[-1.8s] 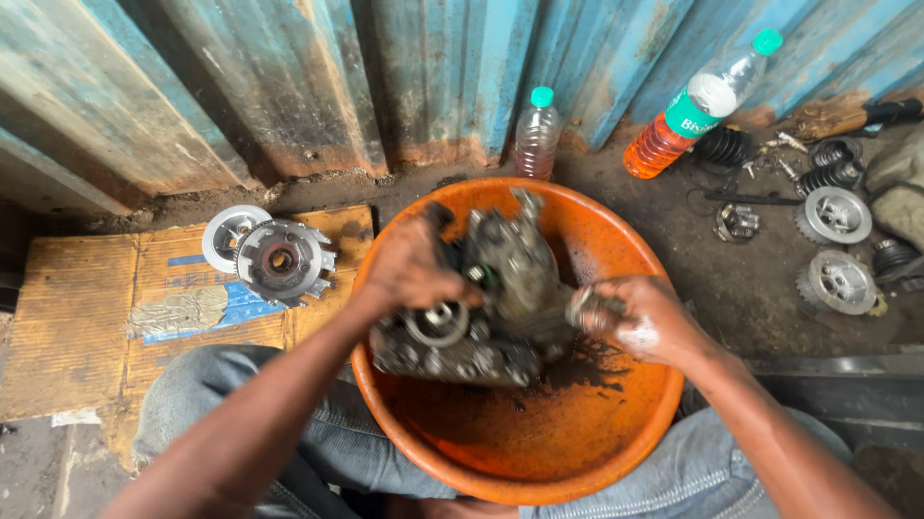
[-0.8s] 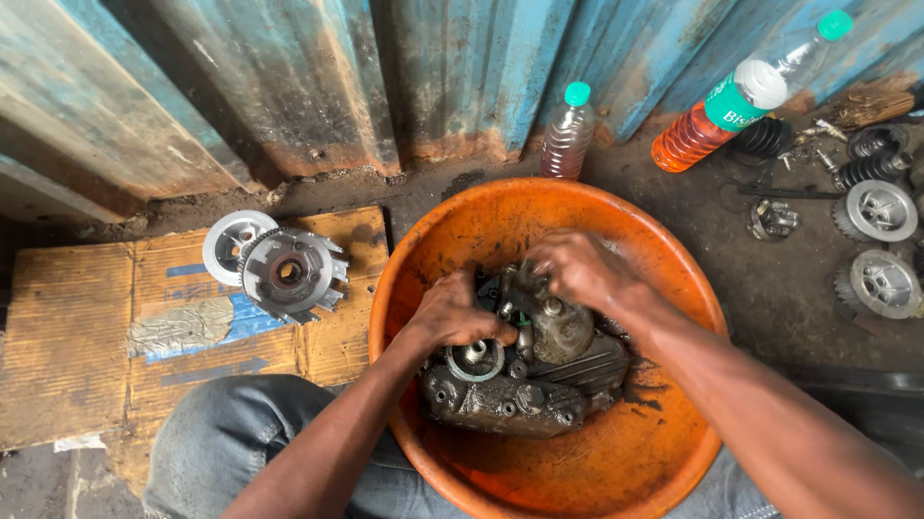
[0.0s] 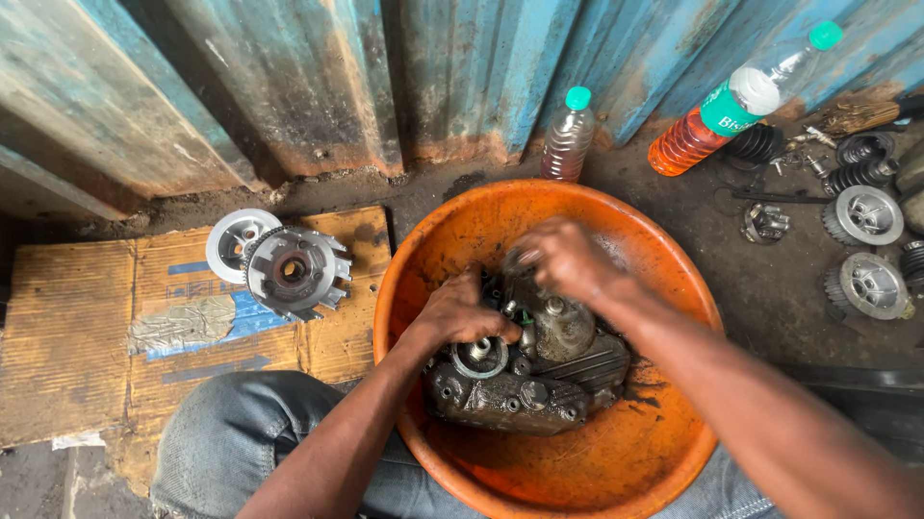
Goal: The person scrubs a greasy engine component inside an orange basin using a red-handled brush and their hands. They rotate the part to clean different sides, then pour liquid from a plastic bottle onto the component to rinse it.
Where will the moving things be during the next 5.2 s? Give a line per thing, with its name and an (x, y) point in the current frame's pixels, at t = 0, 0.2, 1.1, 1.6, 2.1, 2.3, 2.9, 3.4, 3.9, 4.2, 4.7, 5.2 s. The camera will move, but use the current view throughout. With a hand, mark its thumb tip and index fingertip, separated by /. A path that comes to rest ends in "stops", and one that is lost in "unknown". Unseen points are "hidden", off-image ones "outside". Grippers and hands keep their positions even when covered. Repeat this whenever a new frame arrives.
greasy metal engine cover: (527, 358) (529, 361) (547, 371) (587, 371) (576, 304) (595, 302) (594, 341) (582, 338) (574, 312) (610, 296) (556, 347) (542, 332)
small worn scrub brush: (520, 262) (514, 252) (610, 313) (629, 290) (608, 294) (660, 284) (634, 277) (617, 330) (672, 245) (695, 225) (636, 277) (658, 287)
left hand: (514, 339)/(475, 275) (514, 341)/(480, 282) (497, 480)/(499, 327) (515, 447)/(530, 333) (596, 358)/(544, 291) (605, 358)/(552, 293) (586, 405)/(538, 333) (613, 386)/(540, 332) (612, 329)/(521, 294) (611, 361)/(598, 217) (612, 261)/(537, 253) (634, 204)/(530, 191)
right hand: (542, 269)/(517, 246) (539, 261)/(508, 239) (625, 319)/(609, 302) (641, 293)/(634, 272) (623, 292)/(623, 269) (642, 294)/(636, 275) (634, 285)/(632, 259) (636, 335)/(629, 313) (666, 258)/(659, 231) (672, 229)/(684, 237) (652, 281)/(636, 274) (516, 290)/(513, 285)

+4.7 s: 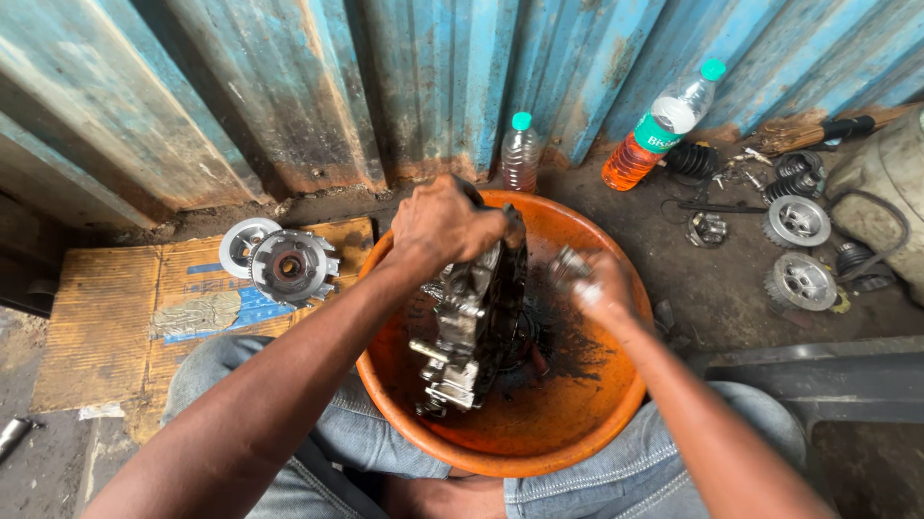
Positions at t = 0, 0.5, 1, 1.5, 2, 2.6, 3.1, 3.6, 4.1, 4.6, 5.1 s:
greasy metal engine cover: (474, 303) (445, 278) (488, 308) (495, 313) (507, 314) (509, 307) (481, 295) (490, 299) (500, 304) stops
small worn scrub brush: (570, 267) (575, 267) (582, 268) (534, 267) (541, 253) (565, 238) (536, 244) (516, 243) (519, 249) (536, 275) (537, 276)
left hand: (510, 233)/(461, 231) (502, 181)/(437, 176) (539, 206)/(481, 181) (536, 200)/(502, 200) (541, 198)/(511, 201) (523, 199)/(500, 203) (470, 195)/(452, 199) (486, 196)/(461, 207) (503, 197)/(472, 225) (522, 210)/(478, 207) (517, 217)/(479, 210)
right hand: (584, 270)/(571, 264) (480, 286)/(479, 283) (576, 275)/(572, 265) (523, 277)/(521, 258) (541, 260)/(536, 244) (563, 244)/(561, 230) (536, 241)/(539, 224) (524, 252)/(531, 251) (532, 254)/(539, 257) (538, 284)/(552, 283) (543, 289)/(548, 275)

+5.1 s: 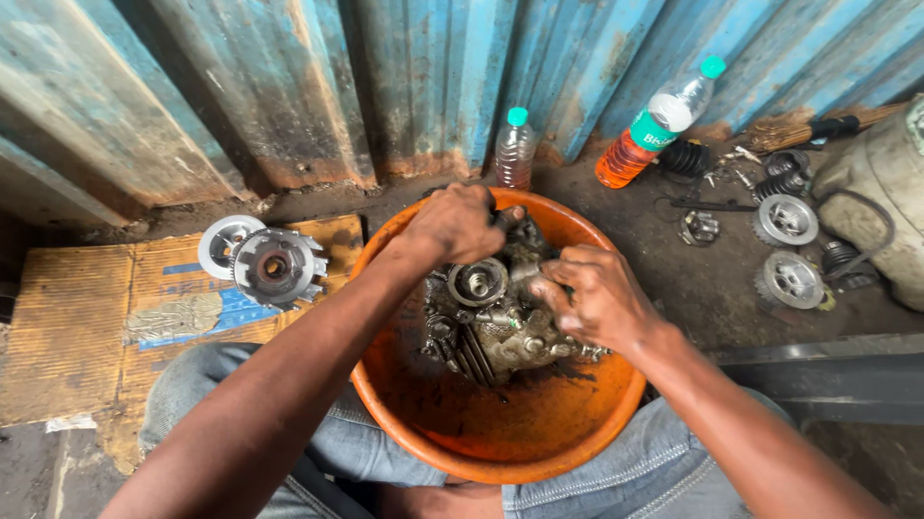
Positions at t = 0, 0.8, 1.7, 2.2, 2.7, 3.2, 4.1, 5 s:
greasy metal engine cover: (501, 310) (510, 309) (477, 321) (482, 329) stops
small worn scrub brush: (534, 277) (547, 258) (567, 264) stops
small clear unlabelled plastic bottle: (514, 154) (514, 154) (514, 154) (514, 154) (549, 138) (594, 230) (568, 256) (590, 257)
green bottle cap: (517, 117) (517, 117) (517, 117) (517, 117) (577, 94) (557, 192) (533, 248) (528, 360)
left hand: (516, 218)/(475, 210) (524, 181)/(479, 208) (445, 238)/(438, 260) (450, 242)/(424, 257) (453, 241)/(433, 249) (572, 200)/(545, 166) (528, 220)/(513, 251) (521, 260)/(536, 269)
right hand: (542, 291)/(547, 276) (559, 260)/(561, 254) (580, 260)/(581, 259) (517, 175)/(526, 160) (535, 148)/(552, 130) (583, 256)/(600, 197) (568, 290)/(595, 230) (592, 300)/(599, 218)

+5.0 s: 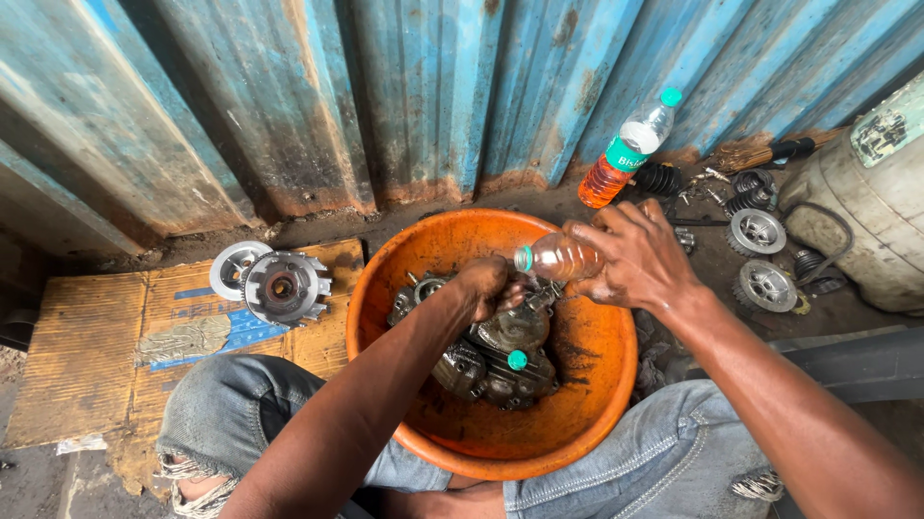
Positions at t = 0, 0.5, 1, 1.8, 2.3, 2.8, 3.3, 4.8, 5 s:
small clear unlabelled plastic bottle: (569, 258) (568, 238) (563, 239) (614, 226) (622, 218) (584, 212) (471, 207) (391, 195) (396, 192)
left hand: (510, 269)/(524, 276) (506, 263)/(511, 269) (493, 278)/(485, 285) (549, 226)/(544, 247) (551, 211)/(534, 224) (553, 277)/(549, 212) (470, 248)/(458, 179) (390, 222)/(409, 162) (386, 218)/(413, 155)
right hand: (572, 296)/(575, 224) (574, 279)/(575, 205) (571, 282)/(568, 207) (619, 267)/(622, 196) (627, 261)/(630, 186) (568, 240)/(595, 187) (526, 236)/(519, 217) (433, 238)/(428, 249) (442, 244)/(447, 248)

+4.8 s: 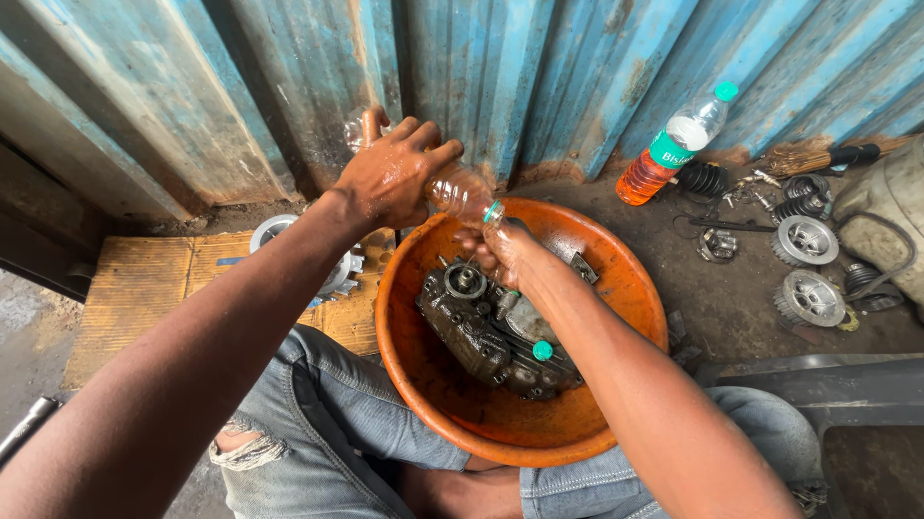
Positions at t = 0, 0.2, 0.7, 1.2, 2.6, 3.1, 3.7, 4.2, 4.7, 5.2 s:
small clear unlabelled plastic bottle: (433, 177) (439, 175) (452, 167) (446, 167) (488, 192) (477, 200) (483, 206) (507, 220) (513, 217) (518, 202)
green bottle cap: (543, 350) (543, 350) (543, 350) (543, 350) (543, 350) (543, 350) (553, 331) (543, 197) (548, 198) (571, 137)
left hand: (429, 205)/(453, 146) (426, 201)/(458, 139) (429, 194)/(471, 133) (428, 193)/(471, 136) (493, 208)/(496, 156) (486, 225)/(484, 172) (493, 230)/(485, 176) (505, 239)/(519, 195) (504, 235)/(519, 196) (525, 213)/(527, 175)
right hand: (469, 226)/(463, 237) (478, 233)/(482, 237) (482, 241)/(487, 240) (469, 240)/(481, 249) (528, 236)/(522, 233) (529, 216)/(518, 204) (549, 347)/(547, 327) (545, 211)/(534, 180) (539, 205)/(559, 190) (553, 153)/(575, 184)

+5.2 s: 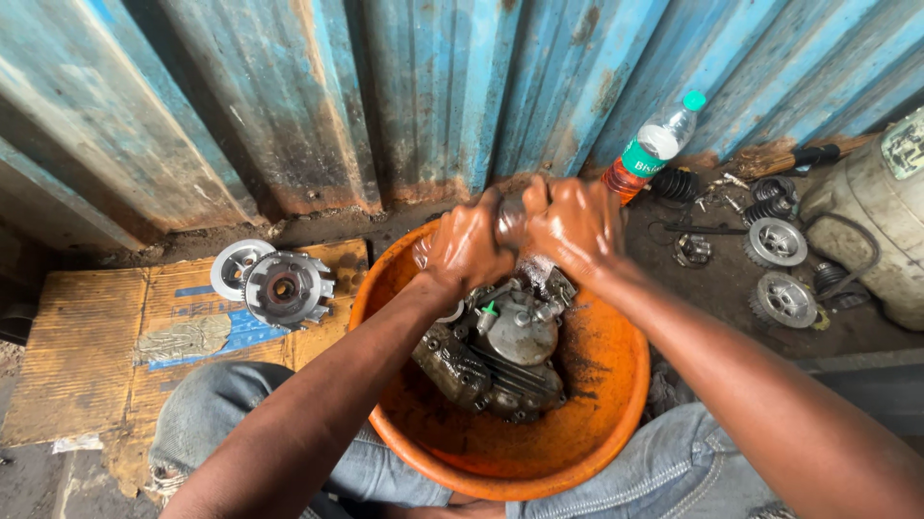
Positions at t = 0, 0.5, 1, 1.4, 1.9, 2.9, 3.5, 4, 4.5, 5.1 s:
greasy metal engine cover: (485, 349) (485, 349) (485, 349) (490, 353) (483, 336) (467, 302) (461, 306) (497, 310) (501, 314) (484, 310)
small worn scrub brush: (559, 290) (559, 290) (559, 290) (559, 290) (564, 303) hidden (568, 264) (565, 227) (551, 232) (549, 258)
small clear unlabelled plastic bottle: (491, 231) (538, 155) (532, 180) stops
green bottle cap: (544, 157) (560, 104) (546, 141) (543, 159) (550, 155) stops
left hand: (499, 240)/(500, 199) (480, 226)/(447, 215) (442, 274)/(385, 285) (459, 302)/(372, 336) (470, 307)/(456, 312) (511, 255)/(473, 208) (515, 273)/(481, 247) (560, 301)/(516, 274) (559, 302)/(515, 276) (529, 300)/(485, 255)
right hand: (526, 179)/(550, 209) (532, 109)/(557, 105) (529, 145)/(544, 140) (534, 190)/(551, 165) (554, 291)/(564, 286) (524, 327)/(522, 319) (558, 273)/(565, 260) (550, 231)/(568, 210) (542, 243)/(550, 234) (538, 260)/(543, 254)

